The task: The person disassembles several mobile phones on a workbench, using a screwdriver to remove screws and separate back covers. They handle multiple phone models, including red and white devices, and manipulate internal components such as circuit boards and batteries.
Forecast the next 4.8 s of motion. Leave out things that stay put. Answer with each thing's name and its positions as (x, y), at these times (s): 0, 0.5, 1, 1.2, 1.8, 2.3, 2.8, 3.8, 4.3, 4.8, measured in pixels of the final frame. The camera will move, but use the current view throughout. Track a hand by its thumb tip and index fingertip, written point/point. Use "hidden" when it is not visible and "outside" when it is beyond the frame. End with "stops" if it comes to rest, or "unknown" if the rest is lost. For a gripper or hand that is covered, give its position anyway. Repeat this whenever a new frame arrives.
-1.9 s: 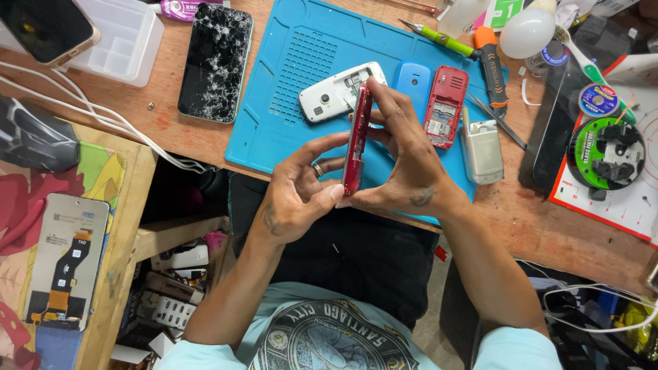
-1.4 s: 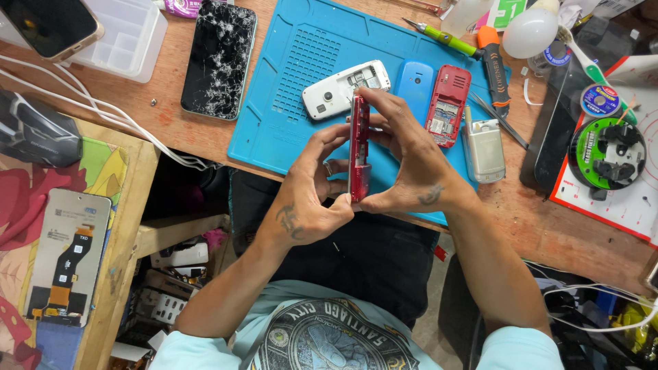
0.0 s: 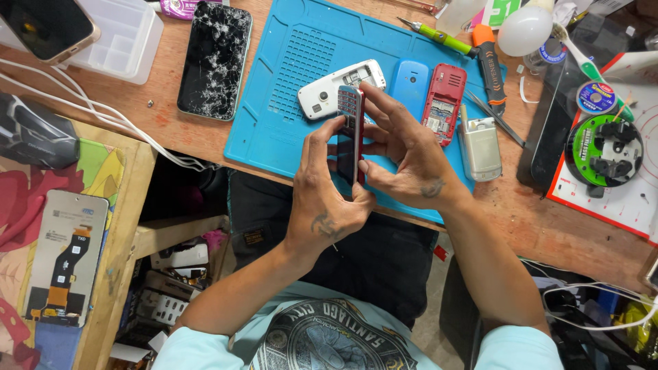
red phone housing: (359, 139) (361, 137) (363, 141) (362, 141) (366, 147) (368, 145) (365, 145) (305, 131) (326, 130) (327, 127)
silver precision screwdriver with red cap: (383, 145) (383, 145) (383, 145) (383, 145) (383, 145) (383, 145) (374, 136) (363, 126) (375, 35) (385, 19)
left hand: (360, 184)/(339, 118) (365, 177)/(343, 114) (359, 185)/(348, 113) (359, 185)/(348, 111) (359, 194)/(349, 117) (363, 192)/(351, 117) (353, 193)/(351, 115) (289, 147)/(300, 107) (306, 148)/(321, 108) (324, 158)/(307, 93)
right hand: (363, 167)/(364, 83) (370, 167)/(373, 82) (370, 169)/(372, 86) (366, 169)/(370, 88) (371, 145)/(373, 93) (379, 133)/(379, 89) (373, 129)/(378, 88) (366, 135)/(367, 118) (384, 39)/(374, 31) (353, 165)/(360, 116)

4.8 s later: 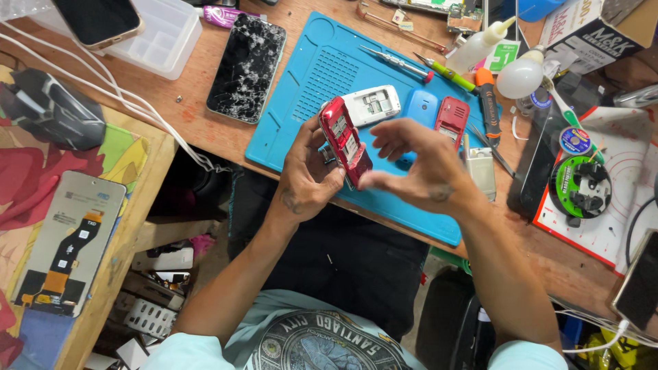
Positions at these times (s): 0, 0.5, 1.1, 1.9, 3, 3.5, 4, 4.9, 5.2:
red phone housing: (347, 142) (362, 157) (366, 148) (357, 161) (366, 162) (364, 164) (367, 165) (365, 140) (383, 131)
silver phone front cover with keypad: hidden hidden hidden hidden (345, 175) (340, 175) (342, 177) (341, 158) (339, 143)
left hand: (341, 170)/(331, 109) (351, 190)/(350, 112) (363, 180)/(361, 140) (358, 193)/(355, 144) (361, 194)/(364, 141) (358, 194)/(360, 142) (352, 195)/(358, 151) (337, 150)/(350, 122) (338, 147)/(347, 117)
right hand: (366, 178)/(377, 135) (361, 203)/(371, 156) (363, 195)/(368, 151) (359, 206)/(364, 157) (365, 209)/(354, 153) (356, 212)/(355, 157) (358, 212)/(357, 158) (355, 191)/(377, 130) (388, 169)/(386, 124)

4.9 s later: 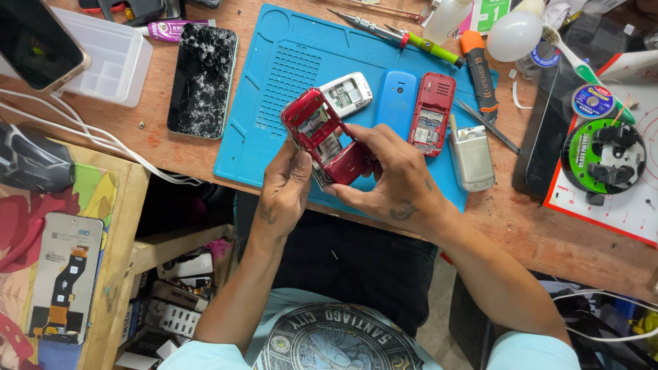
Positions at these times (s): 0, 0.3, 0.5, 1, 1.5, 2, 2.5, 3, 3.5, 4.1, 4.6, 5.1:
red phone housing: (329, 139) (342, 127) (340, 127) (341, 127) (363, 132) (372, 111) (367, 109) (351, 131) (357, 144) stops
silver phone front cover with keypad: (311, 159) (306, 144) (303, 145) (299, 143) (298, 149) (298, 151) (225, 224) (233, 244) (303, 196) (443, 282) hidden hidden
phone circuit board with screen: (324, 149) (328, 147) (326, 148) (323, 150) (342, 133) (354, 117) (350, 115) (336, 143) (344, 156) (350, 160) stops
left hand: (304, 152)/(317, 119) (302, 149)/(314, 113) (307, 153)/(316, 119) (335, 169)/(318, 131) (285, 152)/(318, 141) (288, 145)/(312, 134) (219, 213)/(232, 207) (229, 230)/(240, 232) (304, 189)/(312, 178) (379, 220)/(394, 193) (338, 178)/(329, 124) (348, 181)/(361, 127)
right hand: (330, 192)/(345, 123) (357, 167)/(355, 115) (357, 165)/(352, 120) (366, 165)/(351, 121) (342, 183)/(345, 141) (367, 152)/(378, 117) (365, 147)/(377, 117) (362, 152)/(366, 120) (379, 157)/(394, 125) (452, 295)/(449, 281) (537, 238)/(537, 248) (449, 265)/(447, 246)

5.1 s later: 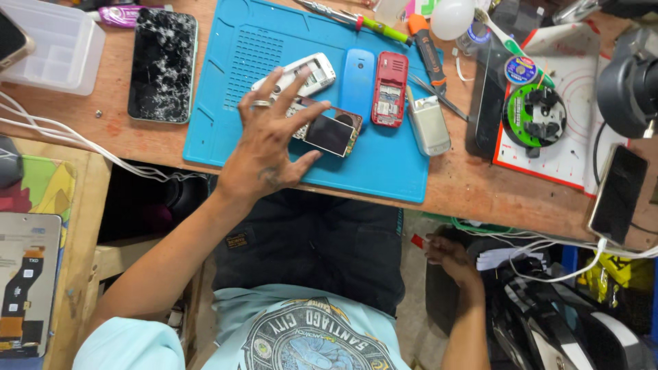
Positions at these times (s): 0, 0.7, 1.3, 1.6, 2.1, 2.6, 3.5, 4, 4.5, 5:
red phone housing: (329, 115) (328, 114) (330, 127) (325, 141) (330, 147) (337, 149) (330, 140) (334, 136) (330, 140) (330, 142)
phone circuit board with screen: (321, 131) (323, 133) (325, 127) (318, 123) (318, 126) (324, 125) (268, 92) (271, 103) (274, 107) (244, 109)
left hand: (318, 161)/(327, 105) (329, 156)/(323, 113) (327, 151)/(321, 109) (327, 152)/(315, 107) (336, 156)/(312, 109) (331, 153)/(315, 101) (296, 126)/(281, 83) (285, 111)/(269, 80) (287, 116)/(276, 84) (257, 114)/(246, 87)
right hand: (419, 240)/(415, 225) (398, 197)/(390, 156) (353, 110)/(347, 95) (367, 102)/(348, 97) (348, 154)/(341, 102) (354, 154)/(347, 103) (329, 174)/(326, 114) (331, 160)/(330, 113) (325, 162)/(326, 117) (324, 163)/(327, 119)

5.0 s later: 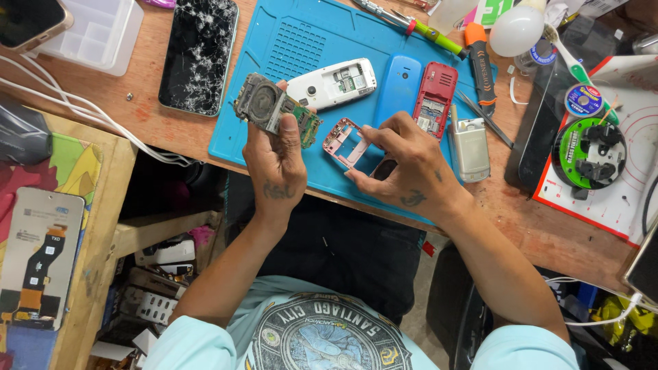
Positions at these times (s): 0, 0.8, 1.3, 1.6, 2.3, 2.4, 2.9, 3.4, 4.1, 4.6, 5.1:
red phone housing: (361, 154) (372, 143) (341, 161) (338, 159) (338, 159) (338, 159) (338, 159) (349, 158) (365, 153) (463, 324) (500, 275)
phone circuit board with screen: (277, 111) (289, 114) (253, 117) (255, 117) (254, 113) (255, 112) (257, 112) (250, 118) stops
left hand: (289, 117)/(281, 86) (299, 110)/(299, 91) (265, 122)/(245, 80) (269, 125)/(239, 75) (259, 122)/(251, 106) (258, 121)/(250, 106) (258, 122)/(251, 107) (251, 132)/(250, 120) (346, 185)/(318, 130) (295, 157)/(302, 150) (285, 153)/(290, 155)
right hand: (351, 174)/(361, 128) (365, 164)/(384, 104) (342, 182)/(341, 140) (349, 181)/(340, 142) (470, 89)/(470, 83) (431, 105)/(444, 91) (365, 191)/(361, 130) (369, 186)/(376, 137) (387, 179)/(406, 116) (497, 342)/(484, 290) (498, 254)/(509, 255)

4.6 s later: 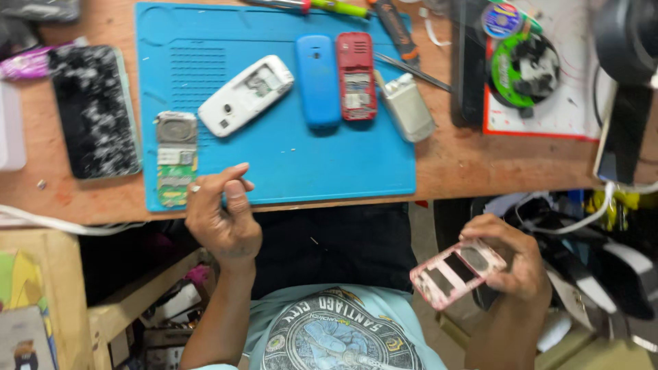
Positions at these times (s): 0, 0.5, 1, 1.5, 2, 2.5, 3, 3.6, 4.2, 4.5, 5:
red phone housing: (458, 272) (485, 208) hidden hidden hidden hidden hidden hidden hidden hidden hidden
phone circuit board with screen: (177, 159) (177, 159) (177, 159) (177, 159) (183, 139) (239, 154) (259, 158) (249, 168) (268, 166) (260, 147) (264, 161)
left hand: (235, 179)/(243, 168) (226, 178)/(235, 175) (248, 173)/(252, 168) (193, 172)/(140, 148) (204, 124)/(148, 93) (219, 138)/(198, 95) (230, 155)/(227, 114) (210, 152)/(218, 120) (252, 136)/(257, 114) (270, 146)/(254, 107) (289, 170)/(284, 113)
right hand: (494, 277)/(470, 232) (477, 189)/(488, 185) (397, 185)/(418, 165) (407, 240)/(403, 201) (334, 235)/(307, 196) (288, 184)/(269, 142) (288, 185)/(275, 140) (301, 188)/(281, 189) (416, 52)/(417, 32) (407, 38)/(408, 27) (348, 20)/(342, 5)

